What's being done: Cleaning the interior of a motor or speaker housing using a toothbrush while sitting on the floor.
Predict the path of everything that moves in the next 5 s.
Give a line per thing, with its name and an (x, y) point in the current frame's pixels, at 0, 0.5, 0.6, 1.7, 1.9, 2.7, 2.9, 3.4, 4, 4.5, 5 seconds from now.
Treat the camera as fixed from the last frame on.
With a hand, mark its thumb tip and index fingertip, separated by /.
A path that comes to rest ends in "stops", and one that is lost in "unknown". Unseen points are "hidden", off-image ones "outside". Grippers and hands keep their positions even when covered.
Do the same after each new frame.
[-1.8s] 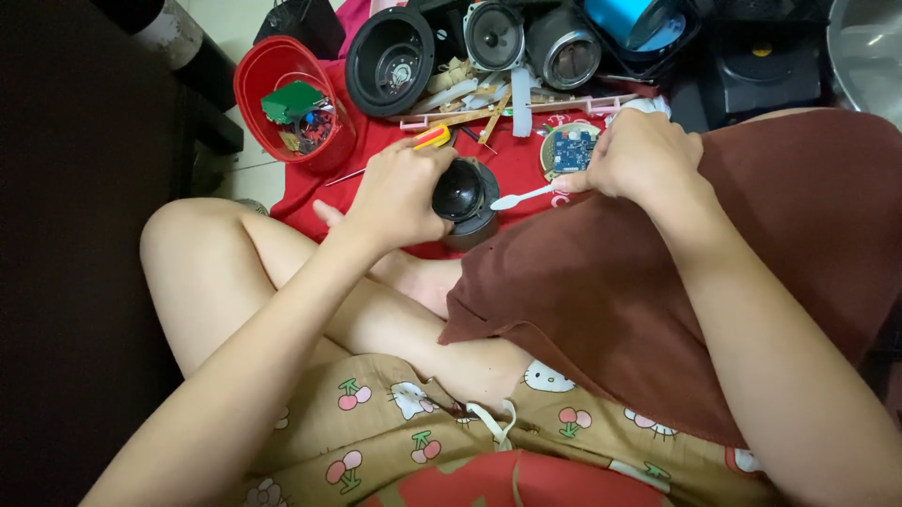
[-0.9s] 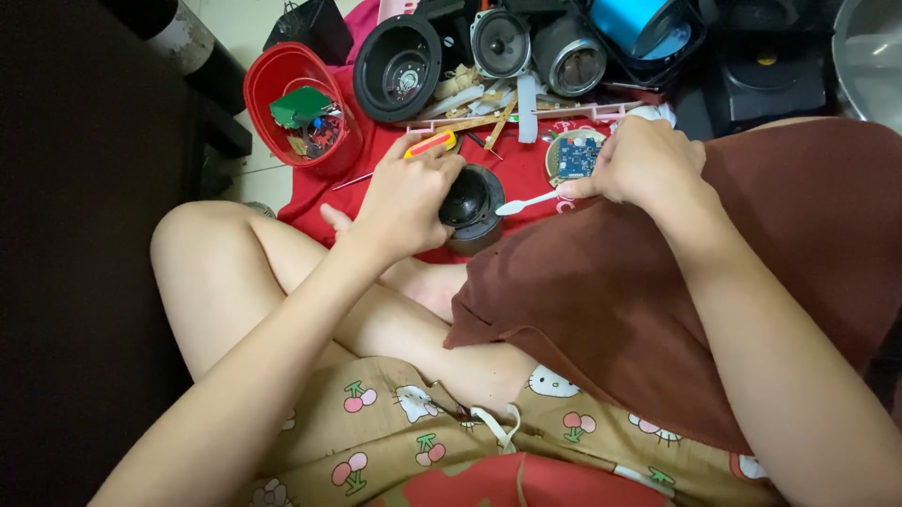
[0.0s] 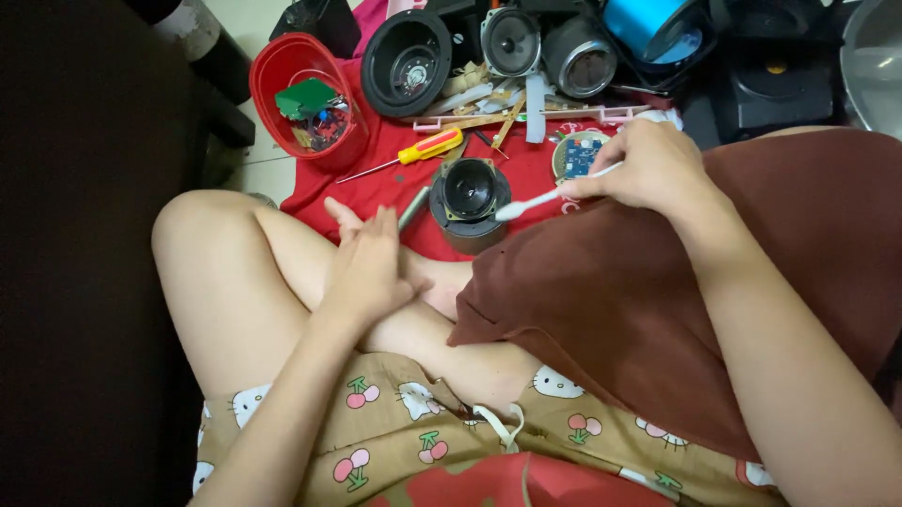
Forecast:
white and teal toothbrush: (567, 190) (563, 168) (562, 152) (536, 240) (532, 242) (535, 240) (538, 235) (538, 239) (515, 254) (485, 258) (478, 257)
left hand: (423, 289)/(388, 211) (434, 290)/(410, 258) (435, 288)/(412, 258) (479, 264)/(417, 165) (480, 264)/(414, 167) (484, 261)/(415, 170) (484, 260)/(415, 171) (488, 259)/(424, 172) (489, 253)/(417, 179) (485, 250)/(411, 180) (482, 250)/(410, 180)
right hand: (569, 191)/(592, 183) (570, 171)/(589, 158) (572, 158)/(589, 145) (556, 248)/(579, 250) (553, 252)/(571, 255) (554, 246)/(571, 250) (561, 238)/(584, 237) (560, 243)/(577, 245) (549, 277)/(537, 261) (508, 282)/(502, 260) (498, 284)/(493, 261)

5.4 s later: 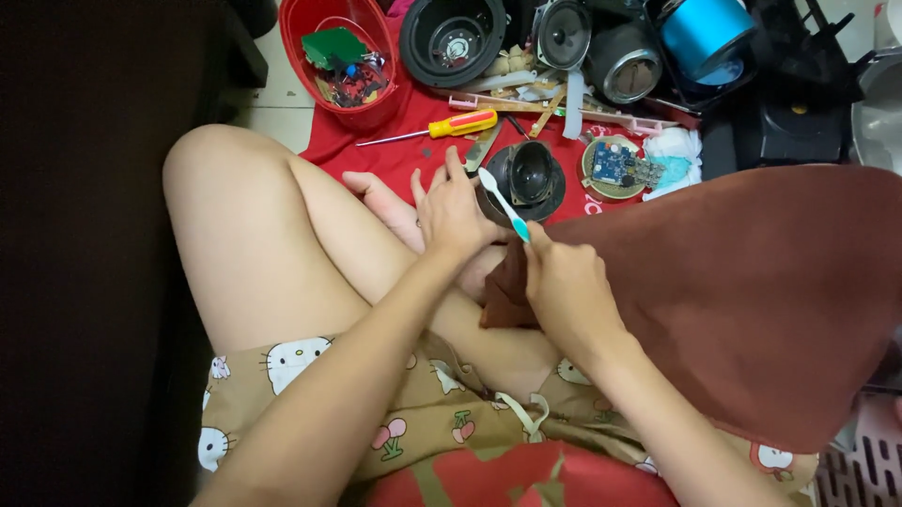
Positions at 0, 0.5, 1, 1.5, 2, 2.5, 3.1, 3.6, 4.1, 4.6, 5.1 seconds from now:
white and teal toothbrush: (516, 221) (532, 237) (537, 242) (587, 266) (641, 134) (573, 144) (567, 143) (577, 137) (558, 140) (602, 137) (615, 170)
left hand: (515, 233)/(450, 149) (522, 232)/(448, 151) (516, 238)/(453, 152) (515, 239)/(454, 152) (518, 234)/(474, 147) (513, 238)/(479, 156) (514, 241)/(484, 149) (509, 240)/(486, 144) (509, 240)/(486, 147) (512, 240)/(482, 152) (505, 240)/(479, 149)
right hand: (530, 247)/(526, 223) (549, 271)/(542, 242) (555, 273)/(547, 248) (609, 299)/(599, 278) (668, 165)/(658, 143) (576, 145)/(591, 164) (567, 135)/(592, 154) (575, 144)/(608, 138) (554, 148)/(588, 137) (602, 147)/(644, 128) (609, 178)/(649, 177)

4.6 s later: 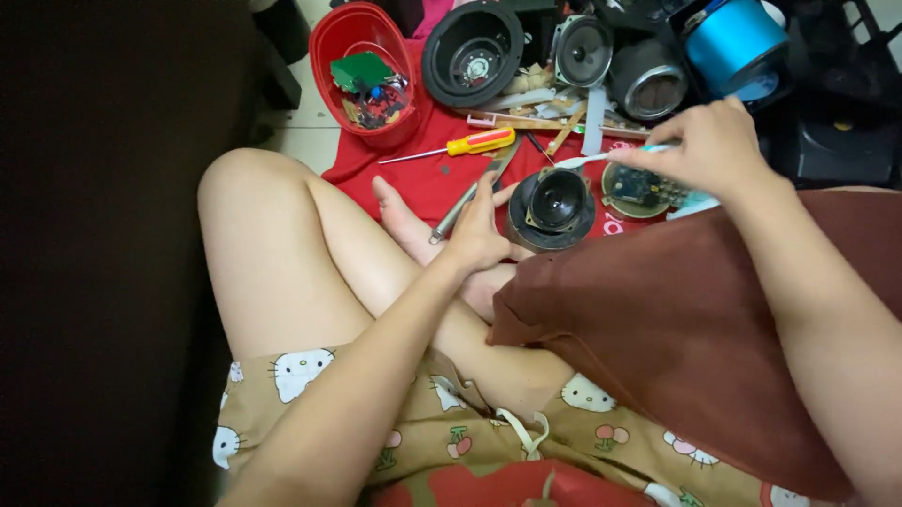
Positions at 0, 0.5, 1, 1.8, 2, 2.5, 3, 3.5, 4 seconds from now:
white and teal toothbrush: (617, 155) (631, 189) (638, 196) (631, 184) (615, 181) (595, 177) (597, 177) (574, 172) (597, 172)
right hand: (617, 165)/(661, 145) (624, 198)/(667, 195) (640, 212)/(669, 201) (628, 186)/(651, 203) (617, 184)/(626, 203) (605, 188)/(599, 193) (605, 186)/(603, 186) (577, 174)/(576, 178) (605, 182)/(616, 190)

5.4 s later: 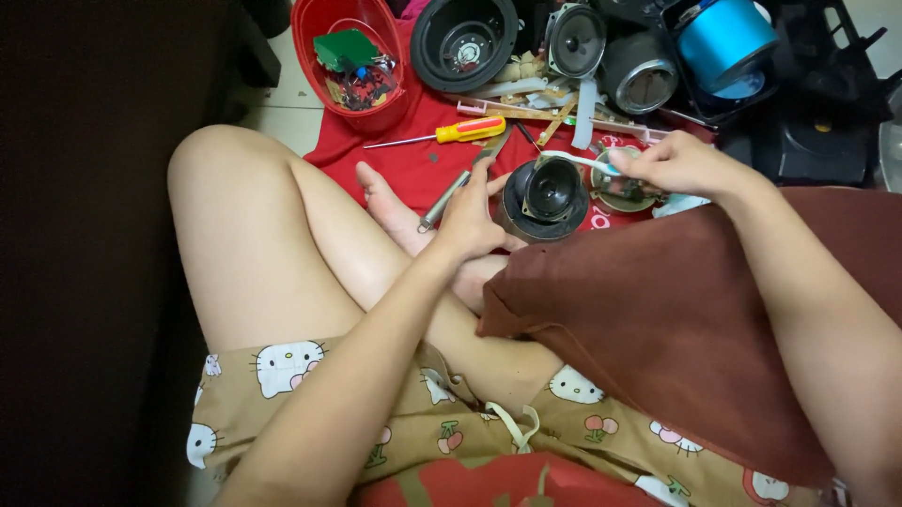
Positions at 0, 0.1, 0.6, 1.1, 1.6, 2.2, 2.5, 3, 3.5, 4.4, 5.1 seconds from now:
left hand: (522, 248)/(492, 162) (523, 248)/(493, 162) (521, 248)/(494, 161) (521, 248)/(493, 161) (519, 249)/(492, 163) (517, 248)/(491, 162) (517, 246)/(491, 162) (515, 249)/(491, 162) (518, 249)/(493, 162) (516, 249)/(486, 179) (531, 286)/(526, 258)
right hand: (611, 168)/(621, 181) (614, 161)/(628, 176) (605, 153)/(621, 155) (599, 157)/(616, 158) (594, 159)/(606, 168) (601, 148)/(613, 169) (597, 153)/(609, 174) (594, 154)/(609, 181) (595, 159)/(610, 182) (596, 160)/(614, 182) (604, 161)/(621, 187)

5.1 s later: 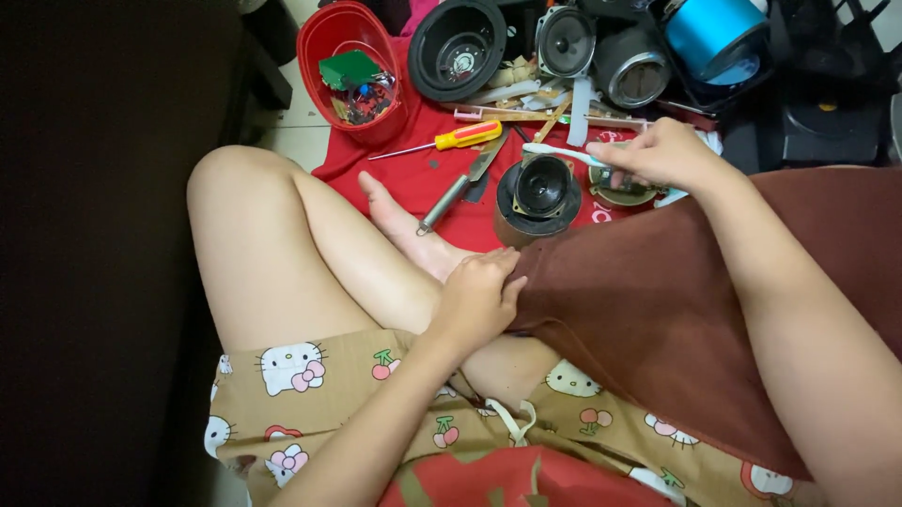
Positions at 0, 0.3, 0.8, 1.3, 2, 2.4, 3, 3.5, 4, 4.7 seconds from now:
left hand: (526, 282)/(520, 255) (518, 270)/(522, 256) (529, 268)/(520, 264) (529, 269)/(514, 268) (533, 268)/(514, 263) (495, 305)/(491, 290) (279, 195)/(277, 168) (278, 178)/(299, 141) (354, 205)/(354, 183) (451, 229)/(448, 220)
right hand: (596, 156)/(616, 180) (605, 157)/(624, 174) (595, 158)/(610, 175) (601, 159)/(617, 177) (596, 161)/(612, 181) (596, 160)/(617, 190) (606, 163)/(629, 203) (607, 165)/(629, 205) (603, 173)/(616, 195) (614, 164)/(626, 173)

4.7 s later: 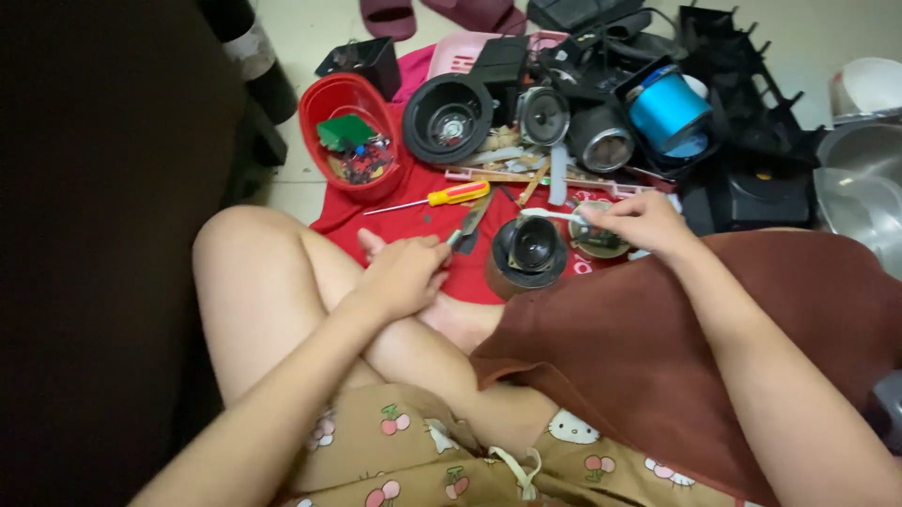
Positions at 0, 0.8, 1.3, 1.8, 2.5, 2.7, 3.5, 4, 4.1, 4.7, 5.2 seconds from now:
white and teal toothbrush: (576, 218) (593, 195) (581, 207) (578, 206) stops
left hand: (442, 276)/(439, 267) (450, 264)/(445, 260) (453, 272)/(457, 260) (476, 269)/(459, 276) (468, 281)/(465, 282) (474, 284)/(470, 289) (475, 280)/(479, 285) (467, 291)/(484, 278) (467, 291)/(484, 277) (473, 284)/(484, 280) (491, 297)/(489, 274)
right hand: (589, 218)/(599, 225) (604, 189)/(606, 212) (592, 202)/(604, 224) (588, 202)/(600, 223) (588, 205)/(603, 226) (587, 204)/(600, 223) (581, 210)/(596, 218) stops

